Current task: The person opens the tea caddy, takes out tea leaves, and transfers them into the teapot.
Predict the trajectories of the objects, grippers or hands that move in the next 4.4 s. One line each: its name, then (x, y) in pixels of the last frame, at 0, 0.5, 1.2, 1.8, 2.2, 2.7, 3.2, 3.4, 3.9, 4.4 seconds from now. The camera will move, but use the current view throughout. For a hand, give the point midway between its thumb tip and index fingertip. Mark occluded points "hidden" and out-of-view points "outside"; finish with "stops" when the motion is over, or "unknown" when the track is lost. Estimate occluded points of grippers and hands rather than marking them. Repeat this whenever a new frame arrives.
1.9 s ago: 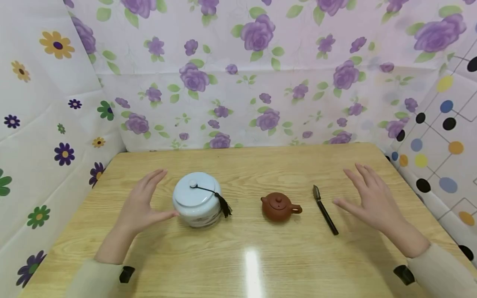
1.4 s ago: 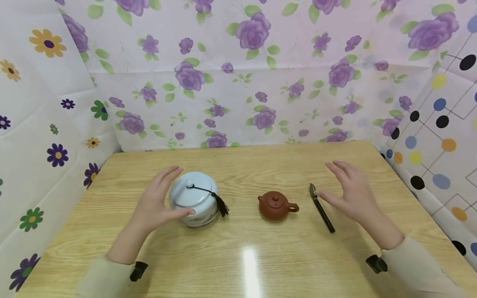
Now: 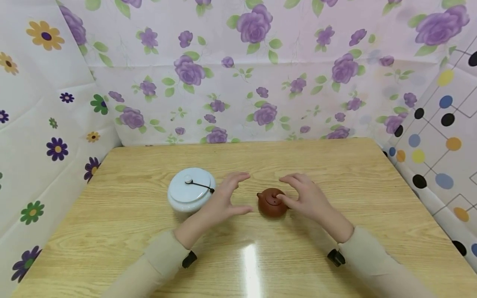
brown clay teapot lid: (274, 197) (274, 197) (272, 197) (273, 195) (277, 204) (279, 228) (279, 240) (278, 243) stops
left hand: (249, 190) (259, 193) (264, 194) stops
right hand: (274, 187) (270, 192) (269, 194) (272, 191) (275, 200) (276, 224) (275, 236) (274, 238) (274, 240) (274, 235)

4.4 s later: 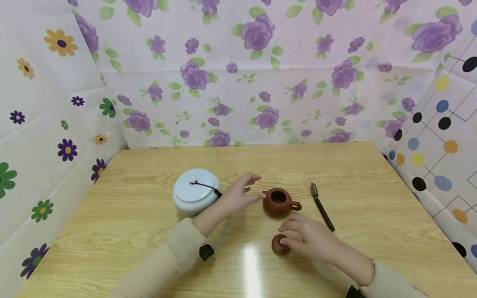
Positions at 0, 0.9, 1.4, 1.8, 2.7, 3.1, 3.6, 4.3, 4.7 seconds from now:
left hand: (260, 185) (211, 166) (191, 177) (186, 186) stops
right hand: (276, 234) (257, 204) (232, 186) (213, 177) (190, 180) stops

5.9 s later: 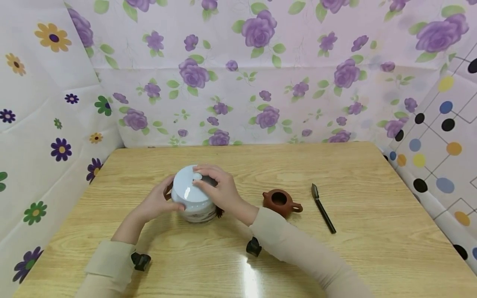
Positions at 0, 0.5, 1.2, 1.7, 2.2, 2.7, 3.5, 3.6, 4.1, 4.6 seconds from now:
pale blue caddy lid with tassel: (195, 184) (207, 198) (228, 237) (230, 251) stops
right hand: (192, 178) (204, 192) (222, 231) (224, 244) (222, 248) (221, 247) (246, 218) (252, 215) (293, 203) (321, 207)

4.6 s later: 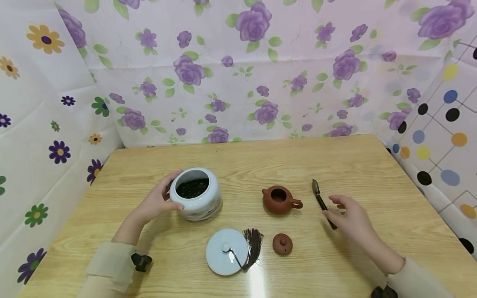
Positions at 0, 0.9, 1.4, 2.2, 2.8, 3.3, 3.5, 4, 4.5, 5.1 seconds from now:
dark tea scoop: (323, 204) (324, 204) (325, 204) (329, 195) (330, 192) (330, 187) (327, 183) (315, 170) (284, 158) (251, 155)
right hand: (321, 203) (325, 215) (329, 211) (330, 191) (331, 181) (333, 173) (331, 169) (323, 153) (296, 146) (264, 143)

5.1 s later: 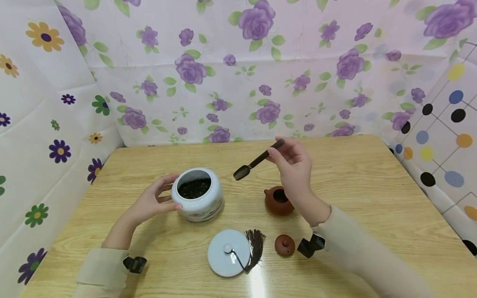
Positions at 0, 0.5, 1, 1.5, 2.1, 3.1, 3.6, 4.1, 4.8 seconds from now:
dark tea scoop: (259, 160) (230, 162) (214, 169) (207, 172) (205, 172) (208, 173) stops
right hand: (267, 144) (237, 147) (216, 155) (202, 163) (198, 166) (202, 163) (205, 163) (209, 162) (213, 161)

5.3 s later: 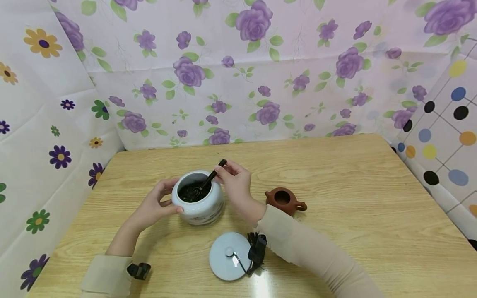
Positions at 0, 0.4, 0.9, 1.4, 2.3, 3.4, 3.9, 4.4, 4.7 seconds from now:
dark tea scoop: (211, 177) (213, 175) (214, 174) (217, 173) (240, 168) (282, 170) (295, 180) (305, 182) (304, 183)
scoopful of dark tea leaves: (195, 194) (196, 190) (196, 188) (199, 186) (220, 179) (261, 179) (274, 189) (284, 191) (284, 194)
right hand: (215, 163) (220, 160) (224, 158) (229, 156) (253, 152) (296, 155) (307, 166) (315, 168) (314, 167)

